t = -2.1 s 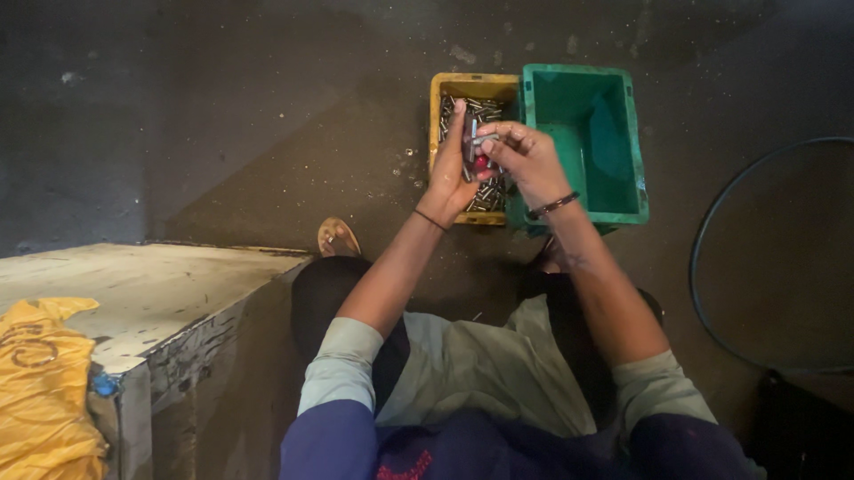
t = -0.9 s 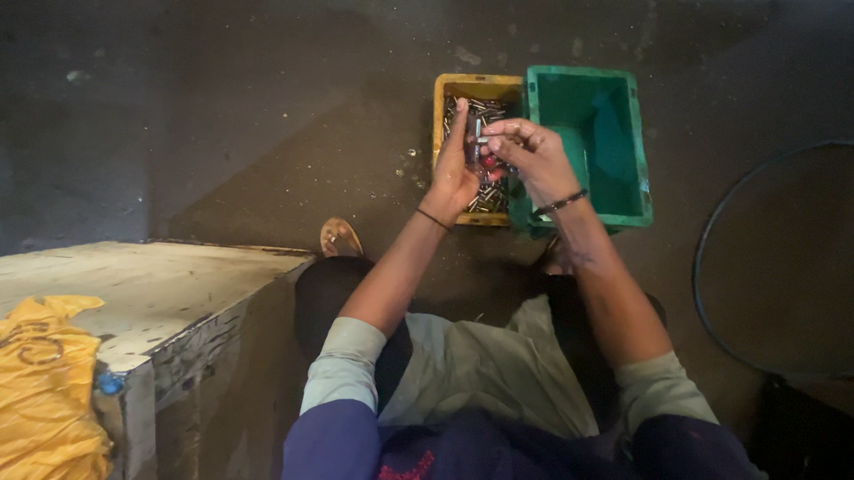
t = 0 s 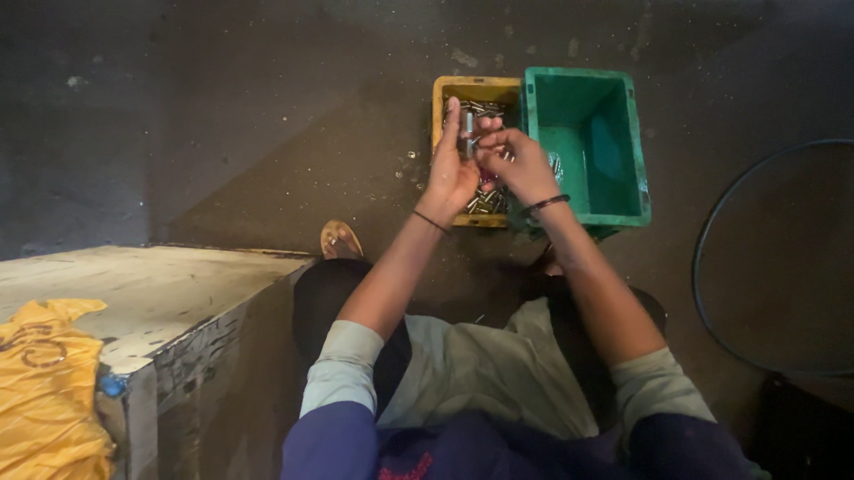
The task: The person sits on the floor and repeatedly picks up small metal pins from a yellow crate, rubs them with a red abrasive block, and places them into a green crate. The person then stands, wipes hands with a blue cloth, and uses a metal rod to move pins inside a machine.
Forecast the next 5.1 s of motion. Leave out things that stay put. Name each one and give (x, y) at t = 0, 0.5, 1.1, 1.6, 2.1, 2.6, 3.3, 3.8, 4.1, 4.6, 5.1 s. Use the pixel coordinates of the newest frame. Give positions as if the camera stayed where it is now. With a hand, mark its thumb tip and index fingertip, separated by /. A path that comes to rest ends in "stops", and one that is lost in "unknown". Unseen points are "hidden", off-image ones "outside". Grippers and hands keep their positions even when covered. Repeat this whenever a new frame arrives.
grey slotted metal gauge plate: (467, 133) (478, 142) (479, 127) (471, 138) (466, 129) (477, 137) (475, 141) (481, 141) (457, 134) (472, 151) (468, 169)
left hand: (448, 107)/(478, 124) (459, 110)/(483, 132) (456, 110)/(479, 125) (448, 103)/(478, 121) (442, 102)/(485, 114) (454, 102)/(497, 110) (458, 105)/(488, 126) (464, 105)/(491, 130) (434, 103)/(464, 121) (453, 129)/(473, 142) (450, 147)/(464, 170)
right hand: (480, 155)/(484, 146) (492, 141)/(485, 134) (470, 171)/(476, 146) (493, 144)/(486, 130) (505, 124)/(494, 132) (475, 162)/(480, 147) (494, 148)/(486, 140) (497, 140)/(488, 140) (514, 116)/(508, 97) (532, 170)/(539, 146) (504, 112)/(510, 108)

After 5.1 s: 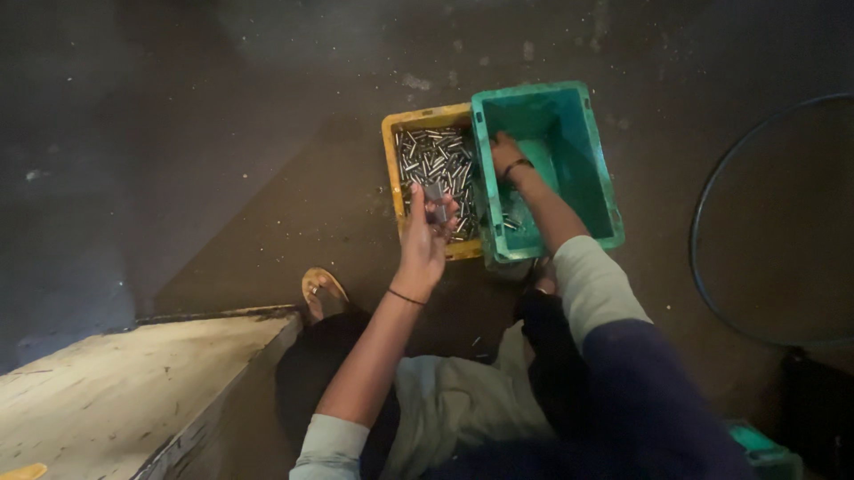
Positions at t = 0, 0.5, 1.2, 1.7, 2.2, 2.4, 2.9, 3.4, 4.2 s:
grey slotted metal gauge plate: (434, 204) (450, 201) (490, 195) (467, 180) (458, 164) (455, 158) (444, 184) (446, 186) (462, 180)
bunch of small metal pins: (510, 220) (512, 218) (506, 206) (501, 198) (494, 203) (449, 219) (458, 211) (463, 210) (453, 216)
left hand: (412, 185)/(430, 205) (425, 187)/(443, 203) (464, 171)/(480, 194) (442, 171)/(463, 185) (442, 173)/(462, 166) (437, 163)/(456, 162) (424, 179)/(437, 190) (425, 183)/(439, 193) (439, 179)/(453, 192)
right hand: (464, 134)/(471, 127) (492, 232)/(478, 194) (491, 237)/(487, 218) (493, 226)/(490, 207) (494, 187)/(491, 165) (476, 204)/(464, 182) (512, 152)/(521, 134) (464, 174)/(461, 152) (505, 263)/(498, 255)

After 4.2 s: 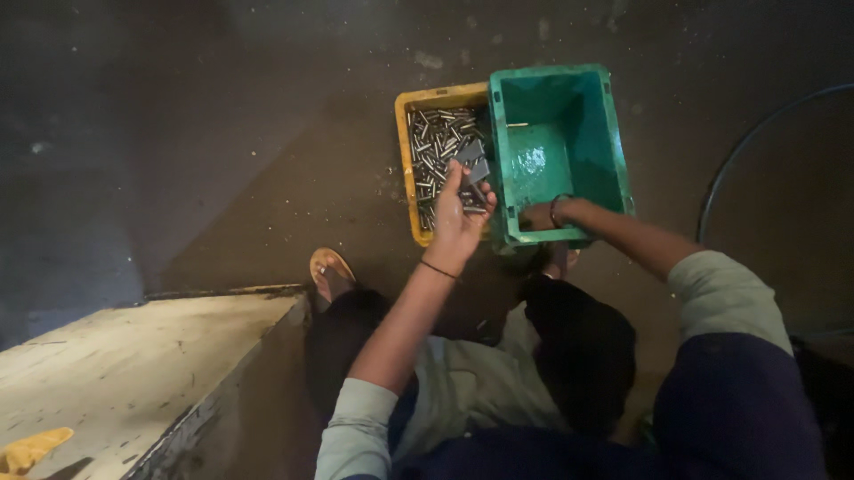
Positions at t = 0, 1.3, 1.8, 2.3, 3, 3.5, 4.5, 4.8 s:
grey slotted metal gauge plate: (474, 163) (462, 139) (437, 136) (441, 144) (480, 156) (446, 141) (452, 163) (452, 162)
green plastic crate: (559, 155) (559, 155) (579, 149) (585, 140) (587, 155) stops
bunch of small metal pins: (472, 197) (466, 178) (447, 175) (447, 179) (490, 187) (506, 171) (494, 193) (494, 197)
left hand: (450, 161)/(463, 174) (441, 144)/(460, 146) (419, 136)/(439, 139) (419, 140)/(438, 144) (456, 158)/(476, 167) (417, 138)/(439, 145) (425, 129)/(449, 157) (419, 130)/(446, 152)
right hand: (512, 248)/(505, 239) (497, 150)/(516, 124) (558, 177)/(577, 143) (507, 191)/(536, 164) (500, 142)/(482, 136) (515, 133)/(493, 129) (474, 176)/(468, 163) (471, 175)/(464, 163)

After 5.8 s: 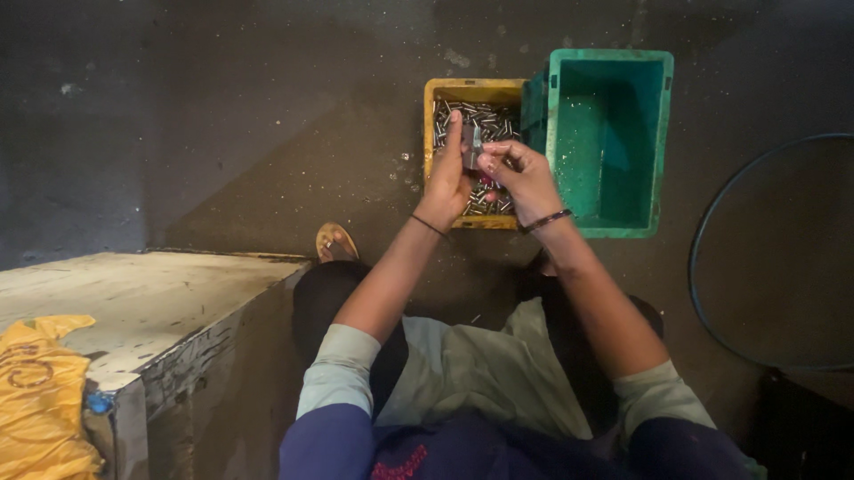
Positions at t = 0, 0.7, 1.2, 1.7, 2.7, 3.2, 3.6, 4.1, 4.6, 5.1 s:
grey slotted metal gauge plate: (471, 147) (472, 149) (475, 149) (456, 141) (472, 149) (452, 141) (469, 146) (476, 154) (460, 144) (474, 151)
left hand: (451, 117)/(472, 136) (455, 110)/(472, 140) (453, 112)/(466, 143) (435, 111)/(450, 135) (457, 115)/(475, 143) (437, 113)/(452, 137) (453, 118)/(467, 143) (466, 120)/(473, 145) (445, 112)/(459, 131) (457, 118)/(468, 145)
right hand: (486, 161)/(484, 154) (493, 158)/(483, 146) (493, 155)/(487, 149) (499, 154)/(488, 148) (492, 153)/(485, 144) (503, 146)/(489, 142) (505, 144)/(496, 136) (489, 160)/(485, 153) (510, 149)/(501, 124) (497, 149)/(492, 149)

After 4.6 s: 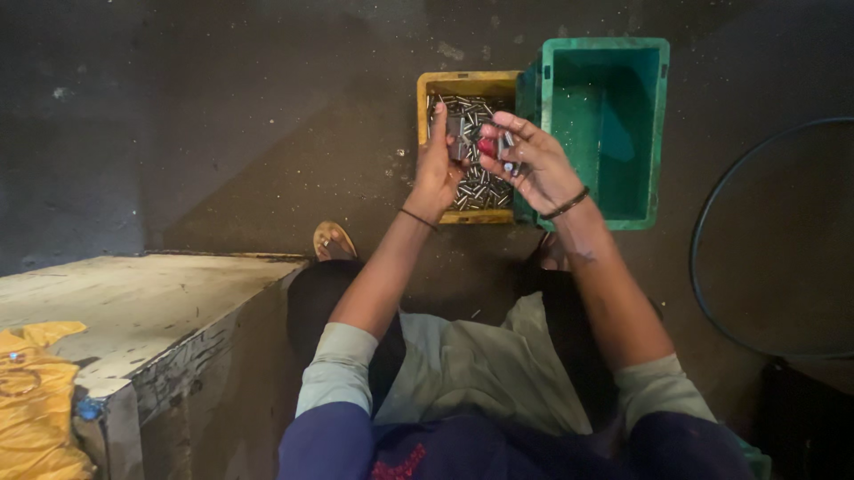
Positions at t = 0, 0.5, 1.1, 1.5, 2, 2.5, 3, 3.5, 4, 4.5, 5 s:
grey slotted metal gauge plate: (455, 139) (469, 145) (457, 139) (469, 144) (472, 145) (454, 137) (468, 144) (472, 145) (457, 139) (462, 140) (465, 143)
bunch of small metal pins: (511, 155) (513, 162) (514, 161) (512, 168) (511, 171) (520, 150) (508, 169) (507, 170) (529, 159) (498, 149) (493, 149)
left hand: (439, 107)/(454, 125) (451, 112)/(463, 139) (438, 109)/(450, 137) (449, 111)/(466, 135) (453, 111)/(468, 142) (433, 108)/(451, 129) (449, 109)/(468, 137) (455, 110)/(474, 139) (437, 105)/(450, 132) (442, 104)/(458, 126) (442, 109)/(458, 137)
right hand: (505, 142)/(495, 118) (492, 143)/(487, 143) (508, 132)/(500, 125) (494, 145)/(482, 139) (491, 145)/(478, 141) (513, 137)/(500, 105) (489, 151)/(478, 141) (485, 151)/(476, 144) (542, 112)/(513, 116) (497, 141)/(487, 128) (481, 153)/(477, 142)

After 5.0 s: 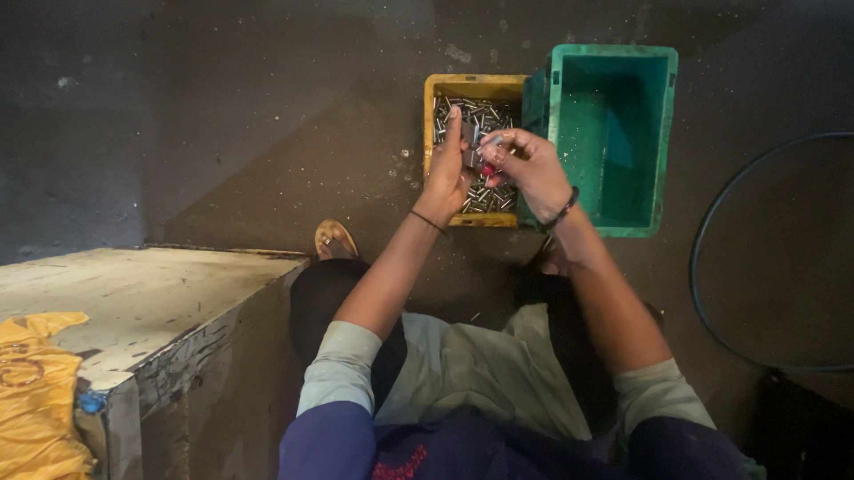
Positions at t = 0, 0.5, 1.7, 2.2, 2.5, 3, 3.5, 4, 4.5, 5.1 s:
grey slotted metal gauge plate: (471, 145) (475, 151) (467, 143) (476, 149) (458, 132) (508, 132) (535, 141) (524, 138) (658, 83) outside
left hand: (449, 110)/(464, 139) (457, 113)/(476, 142) (445, 101)/(458, 135) (457, 106)/(474, 136) (430, 102)/(451, 126) (492, 117)/(502, 118) (504, 169)/(509, 122) (518, 133)/(519, 119) (629, 93)/(623, 73) outside
right hand: (487, 155)/(483, 144) (481, 152)/(477, 143) (501, 145)/(488, 132) (481, 146)/(474, 138) (492, 147)/(491, 126) (503, 120)/(500, 115) (532, 133)/(525, 120) (509, 113)/(511, 102) (669, 59)/(660, 42) outside

